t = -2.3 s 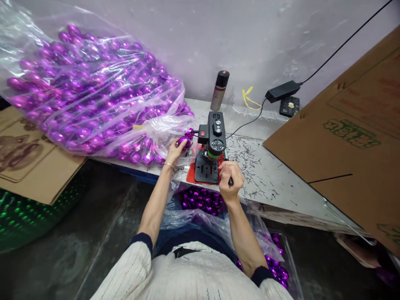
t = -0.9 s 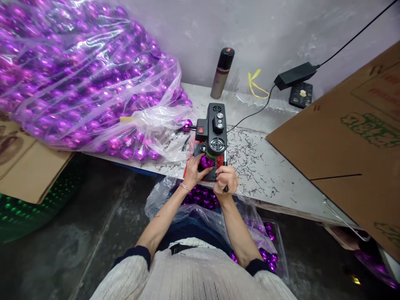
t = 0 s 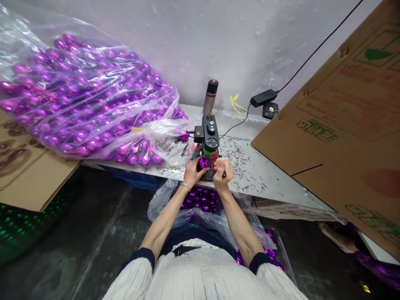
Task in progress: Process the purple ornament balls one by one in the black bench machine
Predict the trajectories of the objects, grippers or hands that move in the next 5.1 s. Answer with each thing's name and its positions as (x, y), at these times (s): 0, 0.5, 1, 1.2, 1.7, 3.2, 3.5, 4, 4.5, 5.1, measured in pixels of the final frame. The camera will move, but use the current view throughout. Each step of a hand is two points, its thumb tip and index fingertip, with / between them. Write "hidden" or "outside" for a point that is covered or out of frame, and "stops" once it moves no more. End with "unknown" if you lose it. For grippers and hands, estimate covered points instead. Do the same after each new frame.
purple ornament ball: (204, 163) (203, 200) hidden hidden hidden hidden hidden hidden hidden hidden
purple ornament ball: (184, 136) (184, 136) (187, 147) (188, 152) (203, 162) (205, 160) (204, 160) (209, 193) hidden hidden
purple ornament ball: hidden hidden hidden hidden hidden hidden hidden hidden (178, 140) (193, 163)
left hand: (208, 167)/(202, 157) (193, 159)/(189, 149) unknown
right hand: (221, 163)/(215, 169) (220, 163)/(213, 171) (220, 163)/(214, 171) (222, 160)/(215, 167) (222, 160)/(216, 167) (217, 172)/(212, 176) (222, 162)/(217, 169) stops

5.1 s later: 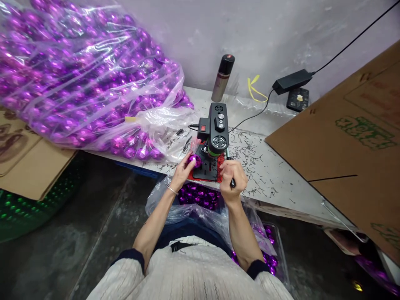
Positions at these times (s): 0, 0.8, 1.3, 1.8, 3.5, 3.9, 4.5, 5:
purple ornament ball: (195, 161) (207, 162) (208, 163) (208, 162) hidden hidden hidden hidden
purple ornament ball: hidden hidden hidden hidden hidden (183, 132) (191, 146) (199, 159)
left hand: (195, 160)/(193, 152) (212, 169)/(204, 155) stops
right hand: (226, 169)/(219, 176) (224, 171)/(218, 177) (222, 178)/(215, 179) (230, 166)/(222, 175) (227, 167)/(221, 178) (227, 167)/(221, 177) (228, 167)/(220, 176) (230, 163)/(222, 174)

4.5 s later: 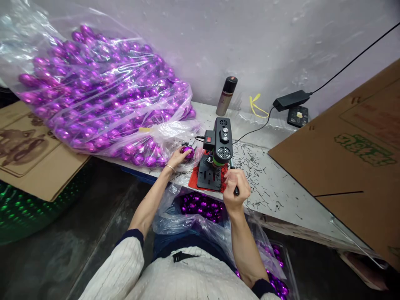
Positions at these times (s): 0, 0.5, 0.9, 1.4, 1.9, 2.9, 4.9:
black bench machine lever: (236, 190) (239, 188) (239, 190) (234, 193) (230, 194) (242, 183) (232, 191)
purple ornament ball: (196, 156) (204, 169) (210, 171) (212, 171) (212, 172) (210, 178) hidden
right hand: (232, 176)/(225, 185) (234, 173)/(227, 183) (233, 175)/(225, 182) (229, 180)/(223, 186) (226, 185)/(221, 188) (236, 169)/(227, 179) (229, 179)/(222, 187)

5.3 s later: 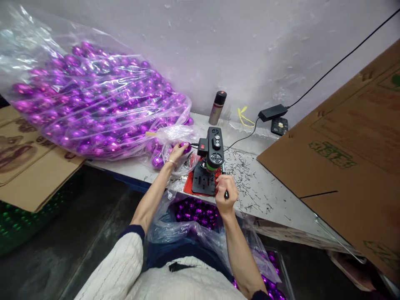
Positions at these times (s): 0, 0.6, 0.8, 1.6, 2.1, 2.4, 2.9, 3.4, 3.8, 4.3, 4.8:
black bench machine lever: (226, 193) (234, 185) (234, 188) (224, 198) (224, 197) (220, 197) (228, 193) stops
purple ornament ball: hidden (197, 172) (202, 175) (207, 178) (207, 177) (207, 177) (205, 203) hidden hidden hidden hidden
purple ornament ball: hidden (177, 146) (177, 146) (177, 146) (177, 146) (177, 146) (177, 146) (180, 144) (188, 155) (188, 156) (199, 176)
right hand: (223, 182)/(216, 190) (228, 170)/(222, 181) (228, 172)/(222, 183) (220, 188)/(214, 191) (221, 189)/(215, 193) (220, 189)/(214, 194) (225, 179)/(218, 188) stops

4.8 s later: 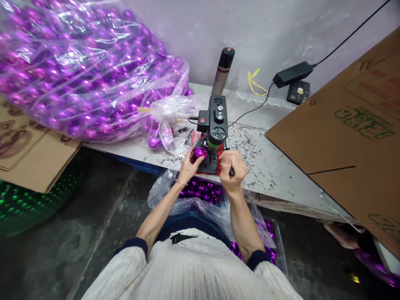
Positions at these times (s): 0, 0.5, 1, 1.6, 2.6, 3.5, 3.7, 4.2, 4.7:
purple ornament ball: (199, 154) (207, 155) (208, 155) (208, 155) hidden hidden hidden hidden hidden
left hand: (203, 156)/(197, 147) (212, 162)/(205, 149) (211, 163)/(206, 150) (210, 161)/(205, 148) (173, 133)/(171, 131) (204, 157)/(199, 147) (208, 160)/(202, 148) (209, 162)/(204, 148) (211, 163)/(206, 148)
right hand: (226, 158)/(219, 166) (224, 160)/(218, 167) (221, 167)/(216, 170) (222, 165)/(216, 171) (223, 160)/(217, 169) (227, 156)/(220, 164) (227, 156)/(219, 163) stops

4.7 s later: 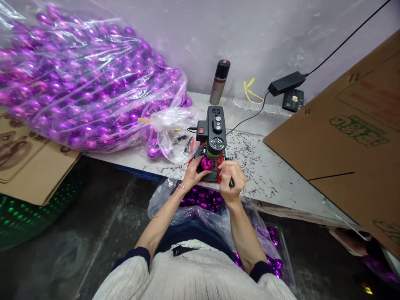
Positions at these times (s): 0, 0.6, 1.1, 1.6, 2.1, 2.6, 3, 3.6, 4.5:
purple ornament ball: (208, 163) (207, 164) (207, 163) (203, 189) hidden hidden hidden hidden hidden
purple ornament ball: hidden hidden hidden hidden hidden (180, 145) (180, 149) (186, 148) (208, 162)
left hand: (211, 171)/(205, 156) (211, 171)/(205, 156) (211, 170)/(206, 156) (200, 179)/(201, 165) (173, 152)/(169, 152) (181, 154)/(188, 144) (186, 151)/(181, 147) (182, 141)/(187, 145) (212, 170)/(206, 156)
right hand: (225, 169)/(218, 175) (221, 176)/(215, 179) (225, 171)/(218, 178) (224, 169)/(217, 176) (224, 170)/(217, 177) (223, 170)/(216, 178) (223, 171)/(216, 178) (228, 165)/(221, 174) (228, 164)/(220, 171)

